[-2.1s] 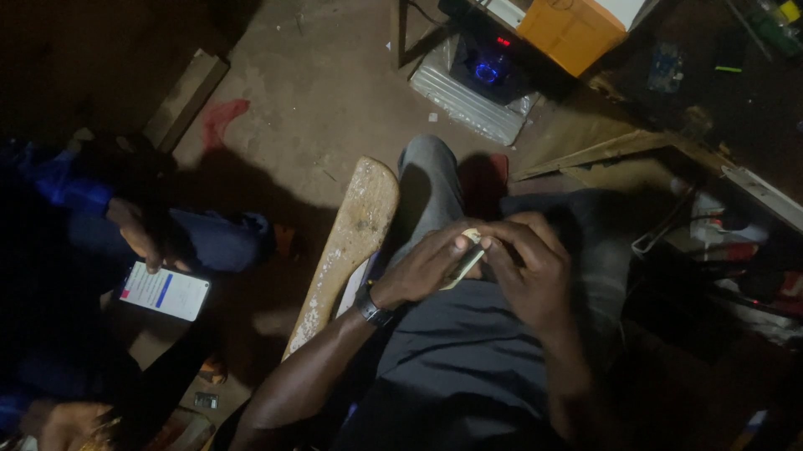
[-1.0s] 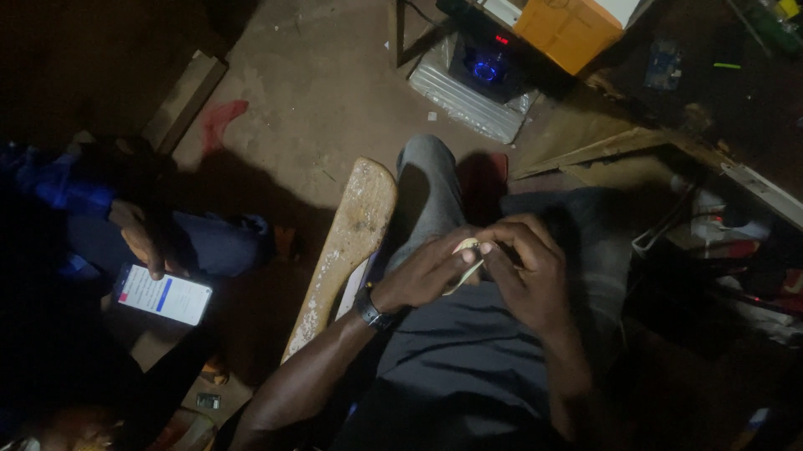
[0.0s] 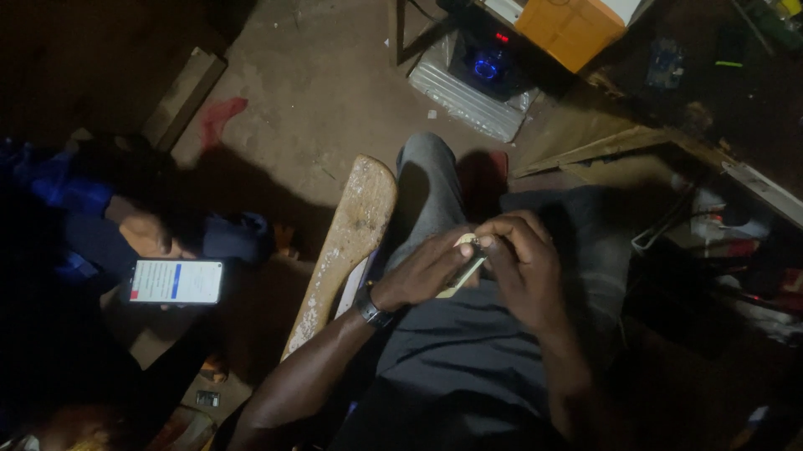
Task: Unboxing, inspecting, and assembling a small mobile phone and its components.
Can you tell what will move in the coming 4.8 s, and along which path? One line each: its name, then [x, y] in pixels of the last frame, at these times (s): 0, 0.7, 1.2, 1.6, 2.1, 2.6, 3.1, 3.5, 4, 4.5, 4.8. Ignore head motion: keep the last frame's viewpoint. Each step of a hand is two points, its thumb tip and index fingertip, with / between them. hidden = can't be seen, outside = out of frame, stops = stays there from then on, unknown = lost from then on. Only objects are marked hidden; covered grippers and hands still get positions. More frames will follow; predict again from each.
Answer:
left hand: [468, 240]/[491, 250] [469, 241]/[495, 236] [464, 244]/[494, 237] [469, 243]/[500, 235] [470, 246]/[494, 242] [470, 239]/[495, 231] [461, 234]/[487, 225] [470, 249]/[498, 241] [470, 246]/[497, 238] stops
right hand: [489, 237]/[480, 232] [499, 235]/[491, 230] [482, 251]/[486, 217] [495, 237]/[493, 228] [485, 246]/[489, 218] [495, 239]/[502, 235] [509, 248]/[509, 250] [531, 256]/[525, 258] [504, 256]/[507, 234] [493, 250]/[482, 234] [493, 251]/[486, 236]

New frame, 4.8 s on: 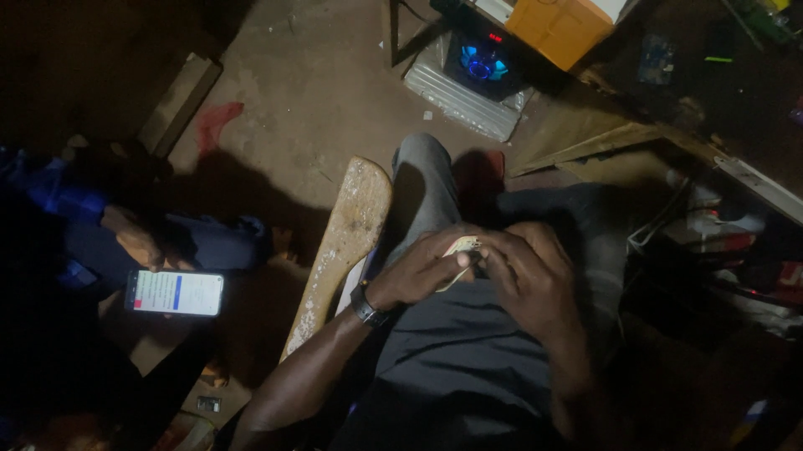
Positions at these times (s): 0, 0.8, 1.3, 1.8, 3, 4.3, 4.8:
small pink and cream mobile phone: [458, 262] [464, 264] [457, 272] [451, 273] [452, 271] [452, 268] [473, 245]
left hand: [469, 251]/[498, 233] [469, 248]/[501, 235] [461, 245]/[489, 238] [464, 242]/[486, 257] [466, 235]/[487, 250] [457, 228]/[481, 250] [454, 222]/[457, 211]
right hand: [489, 248]/[481, 233] [498, 254]/[483, 259] [511, 231]/[494, 243] [504, 226]/[490, 236] [506, 225]/[493, 230] [497, 244]/[490, 246] [493, 229]/[508, 215]

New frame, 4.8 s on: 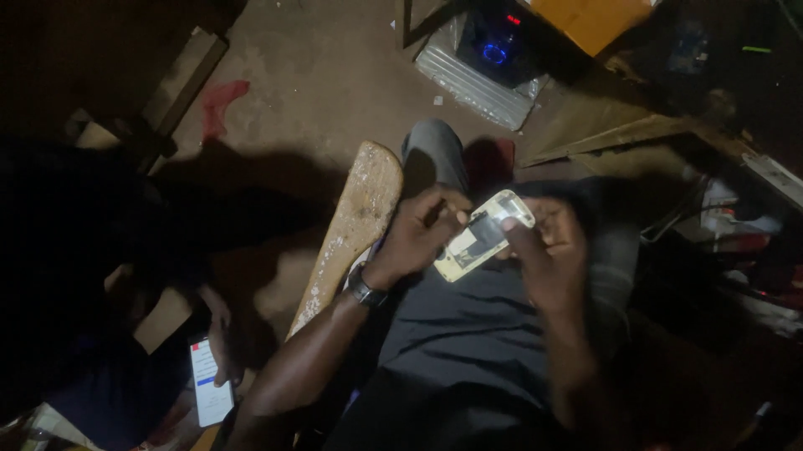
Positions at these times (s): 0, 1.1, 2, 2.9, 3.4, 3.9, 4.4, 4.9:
small pink and cream mobile phone: [484, 236] [480, 232] [486, 237] [489, 244] [489, 243] [515, 223] stops
left hand: [466, 211]/[469, 200] [469, 218]/[466, 211] [468, 214]/[473, 212] [471, 228]/[474, 216] [472, 226]/[476, 214] [476, 246]/[495, 229] [471, 240]/[492, 231] [470, 237]/[490, 228]
right hand: [506, 220]/[522, 206] [496, 225]/[509, 205] [515, 216]/[522, 198] [518, 223]/[524, 203] [519, 223]/[526, 203] [554, 208]/[559, 192] [549, 214]/[554, 195] [548, 215]/[554, 196]

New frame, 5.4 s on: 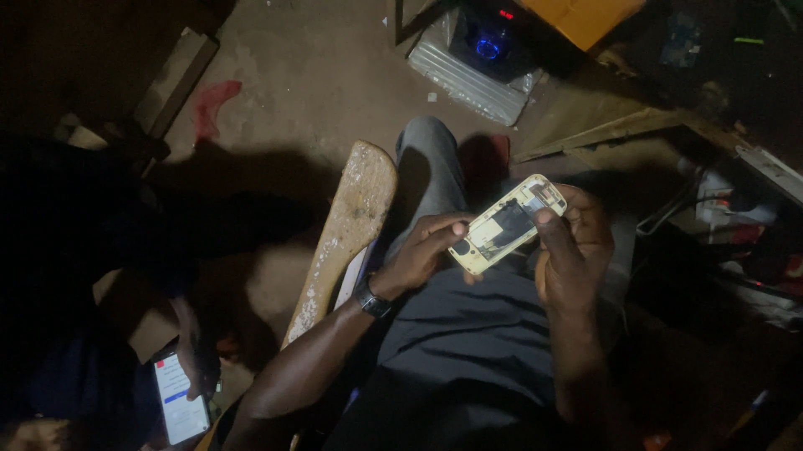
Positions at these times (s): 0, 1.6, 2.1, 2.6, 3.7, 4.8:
small pink and cream mobile phone: [507, 224] [476, 187] [484, 197] [487, 196] [488, 203] [486, 202]
black battery with green stripe: [749, 24] hidden [498, 217] [502, 204] [494, 199] [492, 199]
left hand: [463, 228]/[486, 222] [427, 189]/[479, 179] [458, 202]/[480, 180] [465, 216]/[489, 183] [468, 222]/[495, 194] [467, 219]/[493, 189]
right hand: [543, 208]/[550, 193] [673, 122]/[696, 103] [508, 219]/[504, 196] [522, 205]/[525, 180] [497, 211]/[495, 179] [496, 214]/[490, 184]

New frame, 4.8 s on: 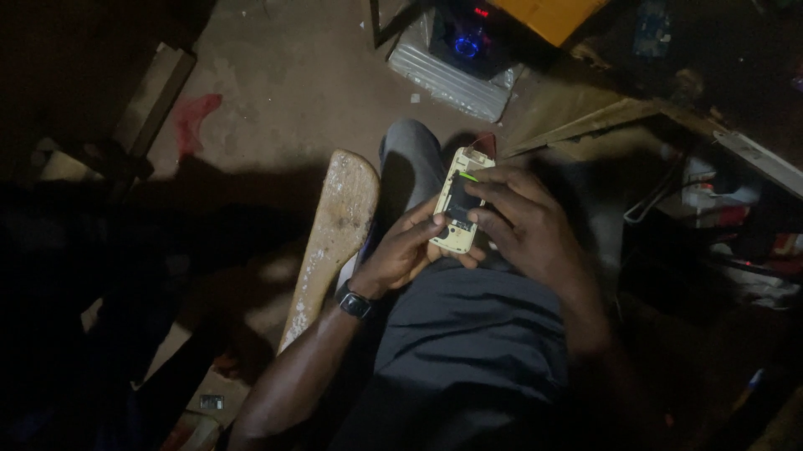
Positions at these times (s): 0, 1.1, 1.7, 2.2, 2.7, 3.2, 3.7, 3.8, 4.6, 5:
small pink and cream mobile phone: [462, 200] [461, 205] [460, 207] [464, 211] [464, 211] [471, 212] [486, 223] [483, 224] [481, 231] [482, 233]
black battery with green stripe: [463, 198] [461, 204] [459, 209] [463, 211] [466, 210] [476, 210] hidden hidden hidden hidden
left hand: [443, 218]/[469, 187] [442, 222]/[466, 193] [434, 212]/[459, 185] [437, 213]/[466, 187] [445, 221]/[470, 191] [439, 215]/[465, 197] [455, 222]/[459, 188] [454, 228]/[463, 196] [455, 241]/[464, 215] [453, 246]/[464, 220]
right hand: [470, 212]/[463, 182] [471, 223]/[461, 199] [440, 265]/[458, 201] [444, 270]/[462, 208] [446, 265]/[467, 219] [454, 264]/[483, 217] [544, 220]/[484, 210] [543, 218]/[484, 212] [541, 231]/[485, 225] [540, 233]/[486, 226]

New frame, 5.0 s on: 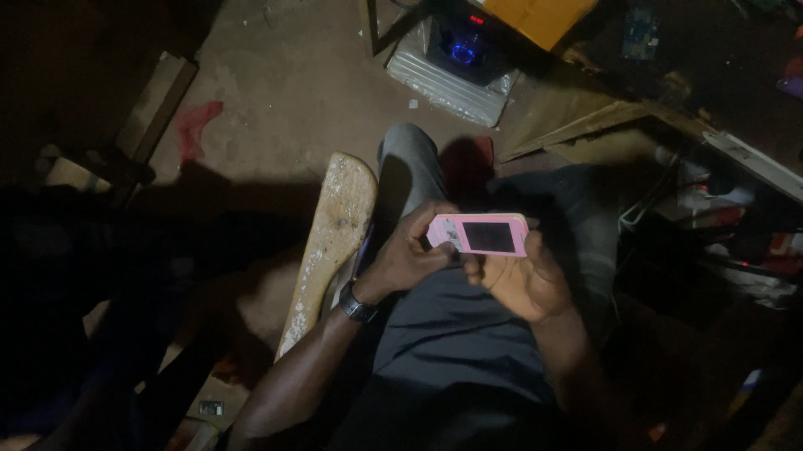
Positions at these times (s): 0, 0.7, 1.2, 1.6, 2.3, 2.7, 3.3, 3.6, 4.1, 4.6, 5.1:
small pink and cream mobile phone: [478, 234] [476, 228] [476, 223] [477, 224] [482, 219] [498, 214] stops
left hand: [450, 248]/[460, 222] [451, 244]/[461, 219] [450, 242]/[458, 214] [452, 240]/[460, 215] [458, 241]/[467, 200] [477, 247]/[476, 196] [482, 254]/[477, 199] [484, 256]/[482, 201] [487, 259]/[483, 204] stops
right hand: [534, 233]/[482, 228] [536, 219]/[481, 218] [536, 209]/[477, 216] [541, 207]/[479, 216] [544, 197]/[493, 215] [554, 187]/[495, 211] [546, 178]/[491, 203] [550, 180]/[489, 210] [548, 181]/[489, 208] [540, 178]/[493, 209] [541, 181]/[494, 208]

